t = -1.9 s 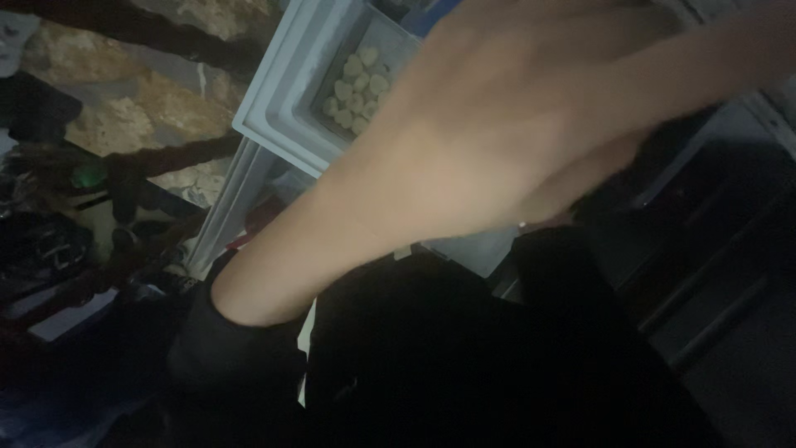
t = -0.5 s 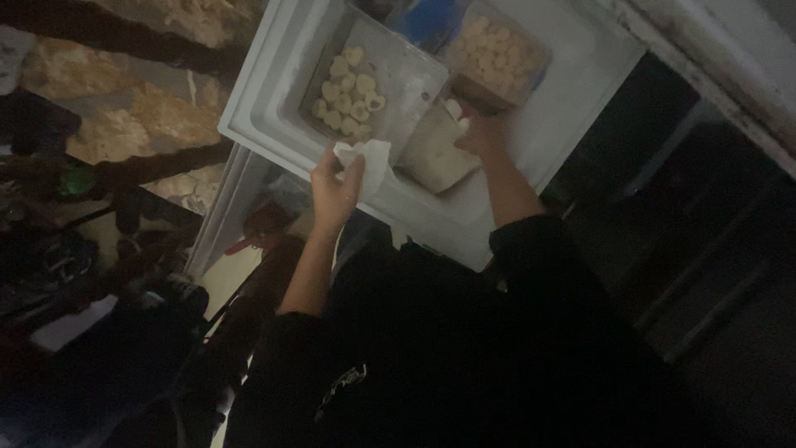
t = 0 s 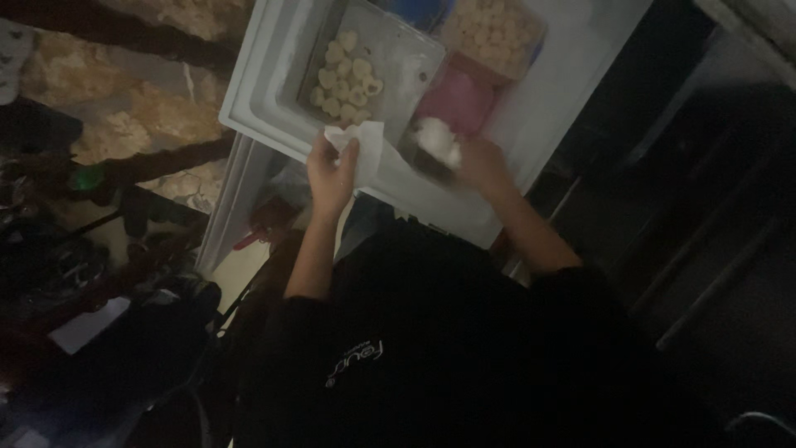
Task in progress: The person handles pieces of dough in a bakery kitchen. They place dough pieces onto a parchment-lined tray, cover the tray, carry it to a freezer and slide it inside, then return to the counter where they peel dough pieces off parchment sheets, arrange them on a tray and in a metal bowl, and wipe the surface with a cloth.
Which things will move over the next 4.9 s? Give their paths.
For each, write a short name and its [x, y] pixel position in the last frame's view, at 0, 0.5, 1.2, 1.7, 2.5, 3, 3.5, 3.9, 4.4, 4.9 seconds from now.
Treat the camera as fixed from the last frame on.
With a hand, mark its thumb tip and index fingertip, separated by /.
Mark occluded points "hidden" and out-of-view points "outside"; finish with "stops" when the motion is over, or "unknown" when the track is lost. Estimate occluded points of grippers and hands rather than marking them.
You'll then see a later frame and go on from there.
white silicone mold with dough pieces: [435, 143] [428, 154] [441, 140] [442, 146] [492, 109] [492, 109] [489, 128] [482, 154] [459, 185] [461, 188]
crumpled parchment sheet: [361, 149] [336, 151] [332, 154] [346, 157] [356, 173] [366, 178] [322, 171] [331, 175] [335, 185] [339, 188]
left hand: [359, 125]/[350, 106] [335, 128]/[329, 108] [333, 130]/[325, 113] [345, 133]/[340, 115] [352, 153]/[343, 134] [362, 159]/[352, 140] [309, 154]/[294, 129] [306, 166]/[297, 145] [311, 171]/[300, 149] [318, 177]/[310, 163]
right hand: [450, 163]/[453, 138] [442, 173]/[447, 148] [461, 147]/[459, 122] [446, 136]/[441, 114] [439, 142]/[448, 114] [454, 152]/[449, 139] [509, 100]/[516, 72] [480, 136]/[483, 130] [443, 194]/[448, 167] [456, 198]/[446, 175]

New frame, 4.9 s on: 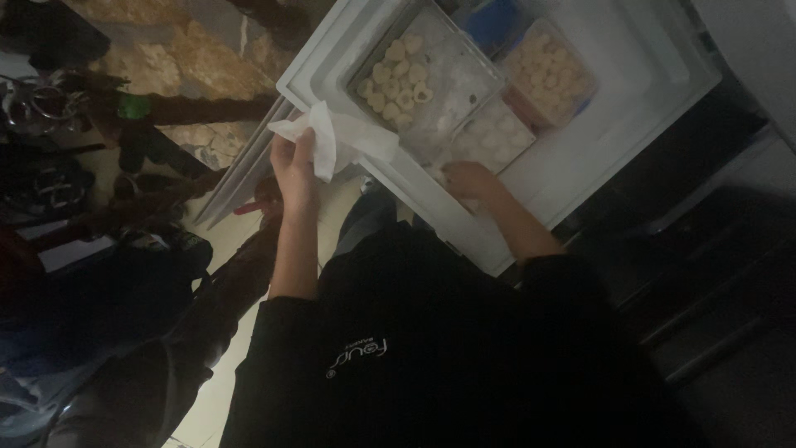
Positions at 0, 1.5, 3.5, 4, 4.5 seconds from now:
white silicone mold with dough pieces: [445, 178] [507, 148] outside outside outside
crumpled parchment sheet: [327, 137] [375, 170] outside outside outside
left hand: [309, 120]/[306, 107] [357, 138]/[363, 129] outside unknown
right hand: [438, 186]/[436, 163] [564, 144]/[565, 134] [283, 133]/[273, 100] [267, 272]/[274, 251] [135, 360]/[142, 343]

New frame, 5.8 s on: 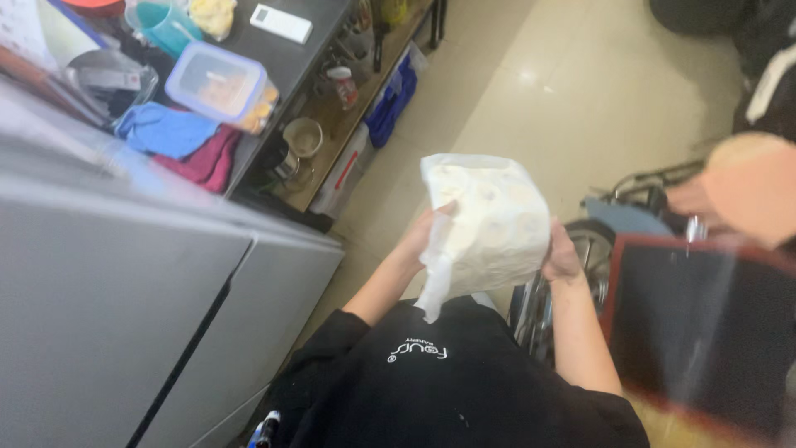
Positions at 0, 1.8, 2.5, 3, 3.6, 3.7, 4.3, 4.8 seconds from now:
white silicone mold with dough pieces: [491, 224] outside outside stops
crumpled parchment sheet: [434, 274] outside outside outside outside outside outside outside
parchment cover sheet: [491, 217] outside outside stops
left hand: [453, 204]/[471, 198] outside outside outside outside outside outside outside
right hand: [553, 221]/[521, 210] outside outside outside outside outside outside outside

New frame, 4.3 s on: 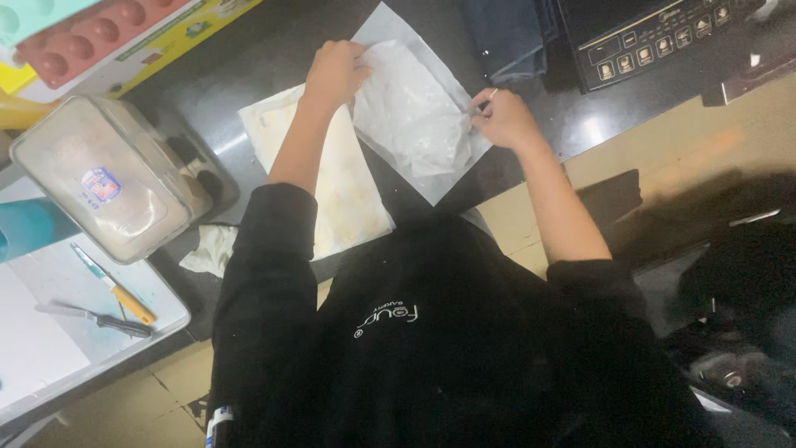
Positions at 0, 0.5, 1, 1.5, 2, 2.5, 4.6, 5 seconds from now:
crumpled parchment sheet: [413, 109] [415, 104] [490, 89] [637, 43] [542, 71] [448, 112] outside outside
flat translucent parchment sheet: [417, 112] [424, 107] [518, 102] [726, 61] [634, 82] [476, 123] outside outside
left hand: [375, 68]/[364, 59] [370, 60]/[357, 38] [432, 45]/[413, 35] [538, 51]/[517, 38] [444, 112]/[425, 114] [369, 145]/[351, 137] outside outside
right hand: [464, 117]/[463, 100] [449, 146]/[496, 98] [554, 108]/[570, 84] outside [623, 51]/[621, 8] [513, 25]/outside outside outside

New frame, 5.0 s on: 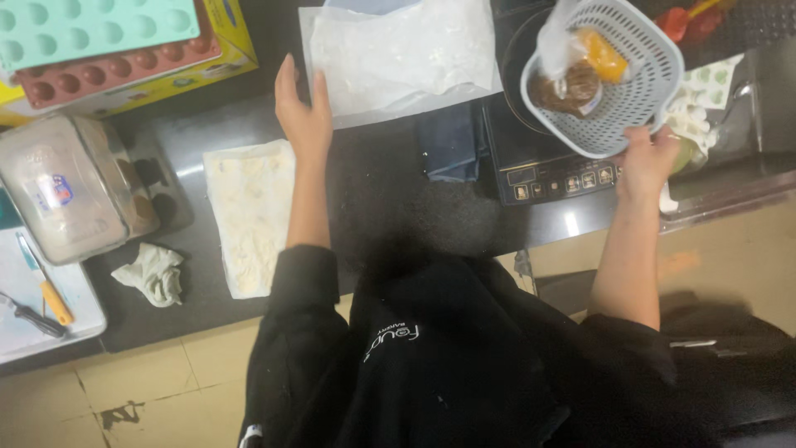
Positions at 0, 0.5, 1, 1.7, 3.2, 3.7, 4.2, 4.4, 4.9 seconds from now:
pale blue colander with bagged food: [603, 77] [567, 106] stops
left hand: [321, 78]/[294, 60] [433, 169]/[451, 137] [405, 201]/[436, 164] [471, 225]/[461, 202] [511, 225]/[490, 210] outside [780, 43]/outside [774, 39]/[783, 25] [781, 28]/outside
right hand: [632, 120]/[638, 107] [632, 176]/[631, 178] [672, 222]/[665, 223] outside outside unknown

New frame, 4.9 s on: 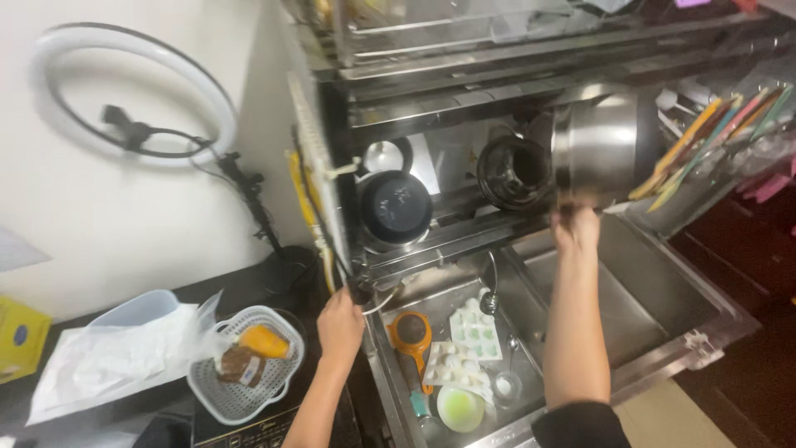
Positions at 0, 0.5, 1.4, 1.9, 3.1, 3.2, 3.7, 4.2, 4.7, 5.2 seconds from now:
large stainless steel mixing bowl: [599, 144] [385, 400] outside outside outside stops
left hand: [354, 305]/[345, 283] [286, 434]/[299, 417] outside outside outside outside outside outside outside outside
right hand: [578, 186]/[568, 180] [421, 333]/[415, 313] outside outside outside outside outside outside outside outside

